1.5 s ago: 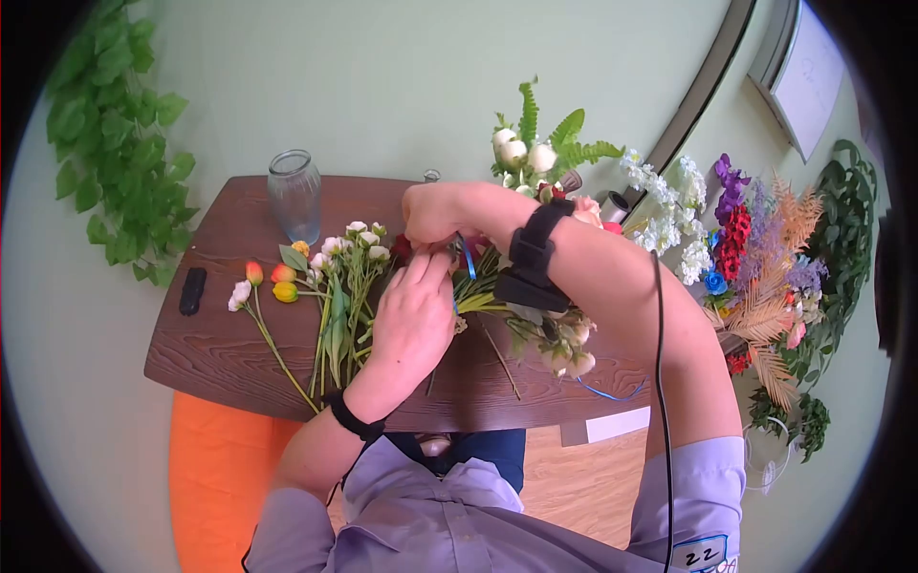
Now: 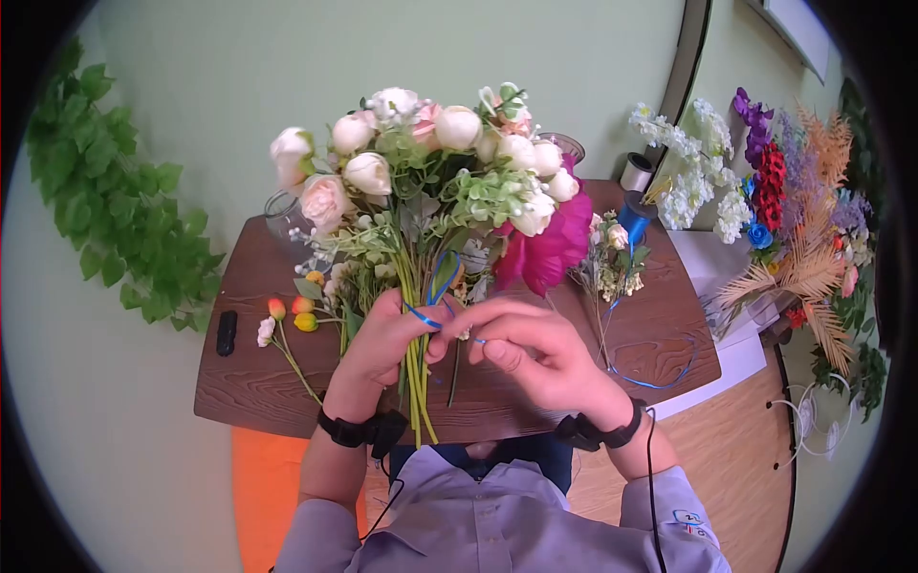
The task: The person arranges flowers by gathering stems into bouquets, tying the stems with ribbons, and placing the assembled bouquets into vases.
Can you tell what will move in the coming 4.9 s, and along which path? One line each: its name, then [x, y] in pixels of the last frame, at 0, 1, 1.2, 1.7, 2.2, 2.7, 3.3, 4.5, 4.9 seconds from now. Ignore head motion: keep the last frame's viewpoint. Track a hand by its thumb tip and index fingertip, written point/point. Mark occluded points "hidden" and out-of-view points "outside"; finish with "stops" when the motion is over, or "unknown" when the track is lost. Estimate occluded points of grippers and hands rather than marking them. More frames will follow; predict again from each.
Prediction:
large mixed bouquet with magenta peony: [438, 208] [531, 240] [532, 230] [520, 231] [526, 240] [462, 236] [431, 228] [457, 240] [502, 255]
blue ribbon: [427, 318] hidden hidden [439, 295] [429, 276] [399, 330] [422, 333] [436, 346] [466, 353]
left hand: [450, 312]/[454, 315] [491, 327]/[479, 321] [475, 325]/[468, 324] [449, 331]/[442, 320] [443, 328]/[438, 307] [443, 324]/[432, 315] [437, 322]/[433, 325] [452, 349]/[452, 332] [485, 354]/[484, 335]
right hand: [491, 344]/[480, 354] [441, 303]/[449, 306] [438, 280]/[449, 295] [401, 251]/[405, 265] [404, 244]/[407, 252] [408, 358]/[410, 344] [479, 344]/[470, 348] [488, 375]/[499, 386] [472, 394]/[483, 393]

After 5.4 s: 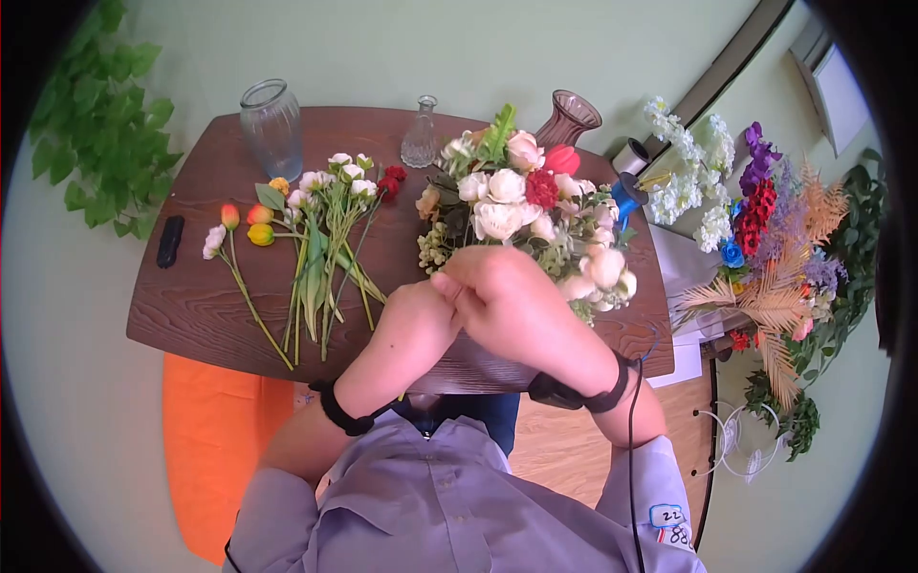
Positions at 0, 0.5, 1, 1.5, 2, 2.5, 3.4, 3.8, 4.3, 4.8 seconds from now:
large mixed bouquet with magenta peony: [519, 212] [533, 201] [529, 185] [442, 142] [437, 139] [451, 148] [490, 180] [493, 180] [492, 189] [483, 189]
blue ribbon: [458, 293] [455, 292] [444, 292] [393, 275] [387, 269] [393, 269] [439, 284] [447, 284] [450, 297] [452, 288]
left hand: [462, 303]/[445, 306] [461, 300]/[440, 276] [446, 288]/[433, 269] [396, 242]/[393, 253] [388, 235]/[394, 256] [391, 238]/[397, 261] [444, 271]/[433, 260] [451, 295]/[439, 267] [444, 313]/[436, 273] [443, 294]/[431, 276]
right hand: [447, 275]/[467, 288] [435, 234]/[453, 237] [403, 222]/[428, 217] [458, 296]/[465, 269] [431, 281]/[429, 264] [439, 278]/[432, 268] [478, 303]/[471, 296] [479, 272]/[468, 273] [481, 275]/[467, 280] [477, 284]/[468, 279]

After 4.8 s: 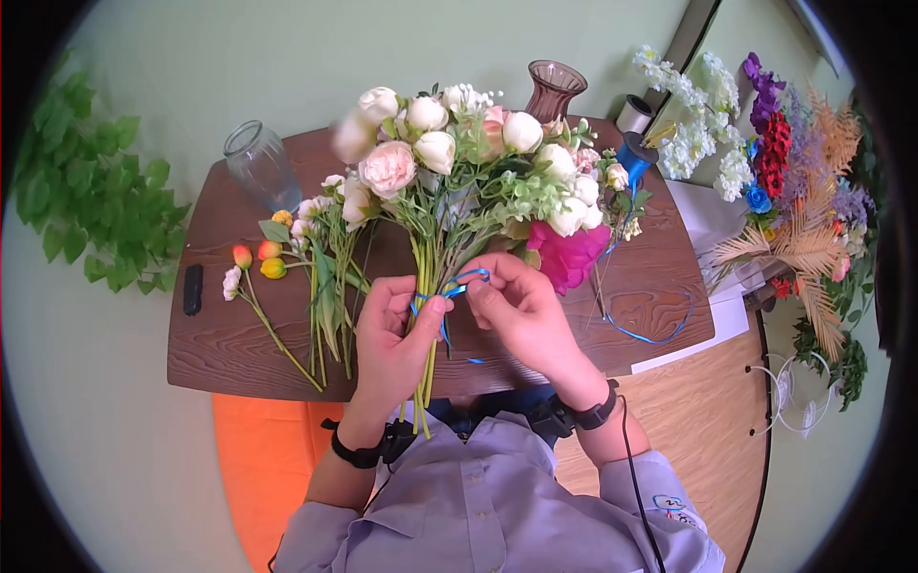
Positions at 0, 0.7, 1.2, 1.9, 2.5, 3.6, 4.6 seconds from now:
large mixed bouquet with magenta peony: [462, 186] [459, 186] [463, 187] [447, 186] [426, 189] [411, 176] [392, 170]
blue ribbon: [448, 294] [442, 293] [442, 300] [438, 306] [424, 303] [399, 302] [382, 311]
left hand: [439, 302]/[426, 284] [433, 302]/[421, 286] [438, 309]/[423, 289] [426, 320]/[422, 305] [418, 316]/[415, 302] [375, 298]/[384, 293] [357, 306]/[366, 300]
right hand: [472, 286]/[462, 283] [472, 279]/[470, 284] [462, 293]/[451, 293] [455, 299]/[441, 307] [442, 308]/[436, 292] [483, 365]/[494, 380] [553, 360]/[549, 383]

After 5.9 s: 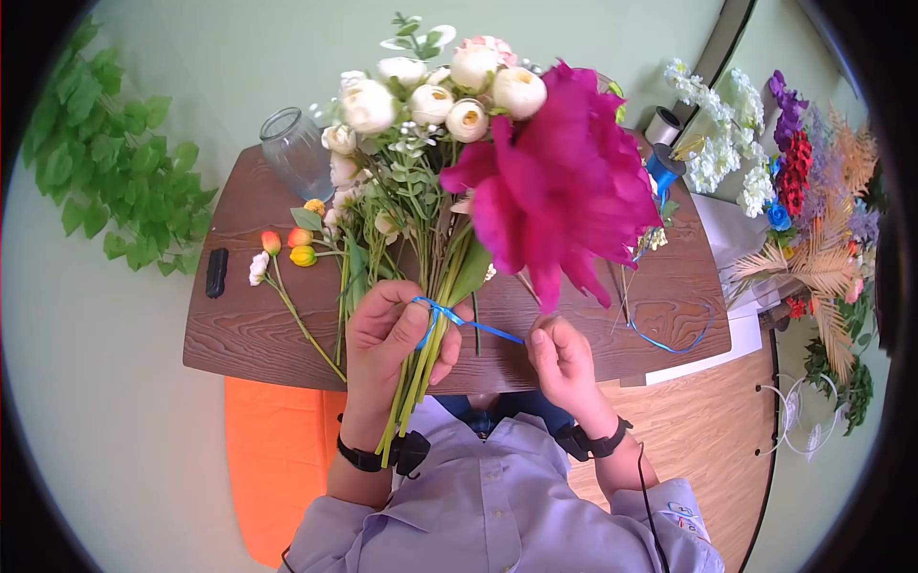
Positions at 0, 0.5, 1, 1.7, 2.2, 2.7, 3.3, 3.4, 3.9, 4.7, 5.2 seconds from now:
large mixed bouquet with magenta peony: [473, 172] [472, 180] [477, 184] [455, 184] [447, 179] [443, 172] [404, 120] [396, 109] [417, 112] [433, 153] [438, 61]
blue ribbon: [448, 315] [447, 315] [449, 318] [431, 307] [427, 305] [422, 301] [399, 257] [397, 248] [427, 250] hidden hidden
left hand: [413, 305]/[424, 299] [416, 312]/[427, 302] [418, 314]/[430, 307] [401, 301]/[416, 298] [390, 299]/[408, 286] [387, 295]/[404, 289] [379, 258]/[377, 244] [378, 248]/[374, 234] [407, 253]/[378, 213] [416, 273]/[412, 238] [398, 237]/[383, 192]
right hand: [534, 335]/[540, 349] [538, 329]/[546, 336] [547, 331]/[556, 341] [551, 327]/[558, 336] [559, 330]/[567, 341] [558, 334]/[565, 341] [521, 379]/[528, 399] [513, 388]/[518, 408] [530, 339]/[518, 336] [434, 241]/[418, 212] [427, 185]/[414, 157]

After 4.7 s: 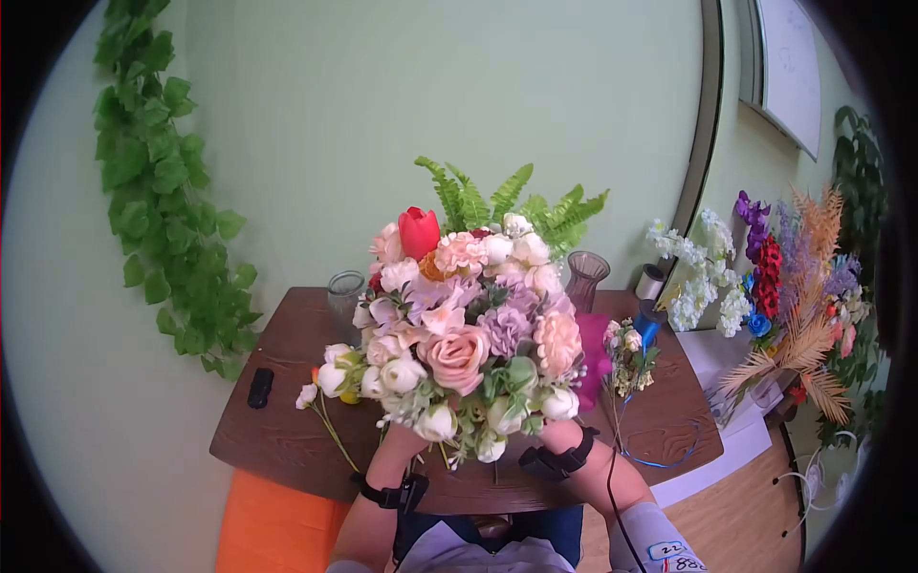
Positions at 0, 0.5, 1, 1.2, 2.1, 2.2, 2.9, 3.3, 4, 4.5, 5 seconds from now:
large mixed bouquet with magenta peony: [470, 329] [475, 265] [436, 219] [422, 185] [374, 146] [374, 154] [350, 187] [351, 161] [343, 195] [343, 193] [344, 260]
blue ribbon: hidden hidden [417, 308] [405, 280] [348, 206] [349, 211] hidden hidden [337, 248] [339, 250] hidden
left hand: [451, 417]/[449, 391] [446, 388]/[435, 356] [414, 377]/[424, 350] [396, 377]/[411, 359] [341, 275]/[343, 273] [341, 279]/[342, 275] [334, 285]/[331, 271] [338, 268]/[341, 255] [339, 285]/[333, 268] [342, 290]/[338, 266] [340, 311]/[338, 288]
right hand: [470, 393]/[458, 372] [467, 353]/[458, 332] [415, 282]/[418, 285] [399, 262]/[403, 252] [348, 202]/[343, 196] [348, 209]/[343, 201] [340, 241]/[334, 228] [336, 208]/[336, 202] [333, 252]/[329, 237] [343, 254]/[336, 244] [357, 307]/[350, 287]

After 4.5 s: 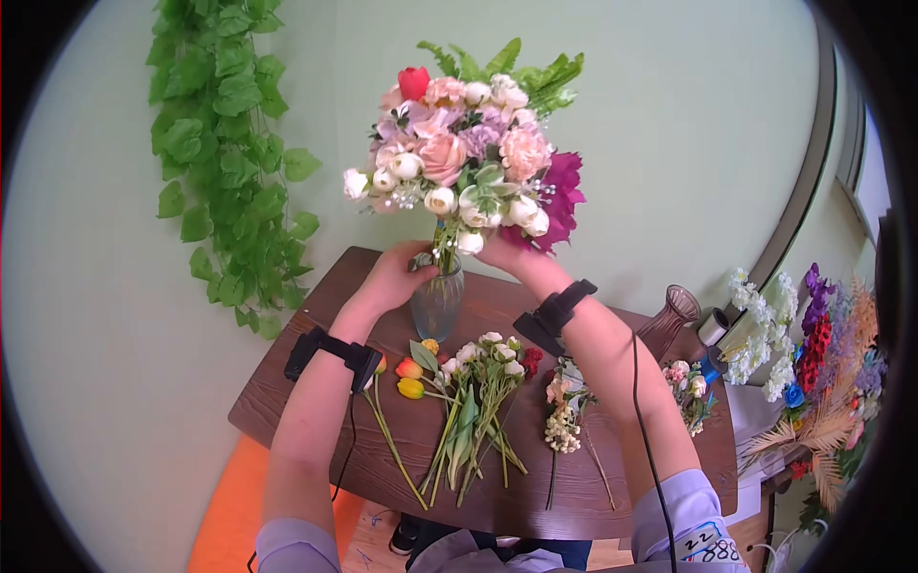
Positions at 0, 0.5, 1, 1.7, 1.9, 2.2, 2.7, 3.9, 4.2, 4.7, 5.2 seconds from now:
large mixed bouquet with magenta peony: [462, 160] [440, 237] [442, 239] [447, 230] stops
bunch of small white flowers: [486, 371] [486, 371] [486, 371] [486, 371] [486, 371] [486, 371] [500, 383] [522, 385] [495, 400] stops
peach rose bunch with grey-green leaves: [565, 382] [565, 382] [565, 382] [565, 382] [565, 382] [565, 382] [565, 382] [565, 382] [565, 382] [601, 367] [625, 327]
left hand: [434, 273]/[433, 243] [422, 293]/[423, 266] [436, 306]/[433, 274] [411, 369]/[397, 363] [432, 456]/[409, 455] [471, 452]/[442, 448] [491, 460]/[479, 459] [519, 476]/[517, 474] [522, 474]/[520, 473] [521, 479]/[518, 475] [522, 472]/[521, 467]
right hand: [445, 231]/[437, 216] [440, 291]/[435, 266] [455, 316]/[455, 287] [564, 482]/[563, 475] [570, 499]/[569, 496] [570, 512]/[569, 510] [556, 497]/[554, 496] [554, 463]/[550, 470] [542, 479]/[542, 482] [624, 415]/[633, 408] [650, 385]/[642, 389]

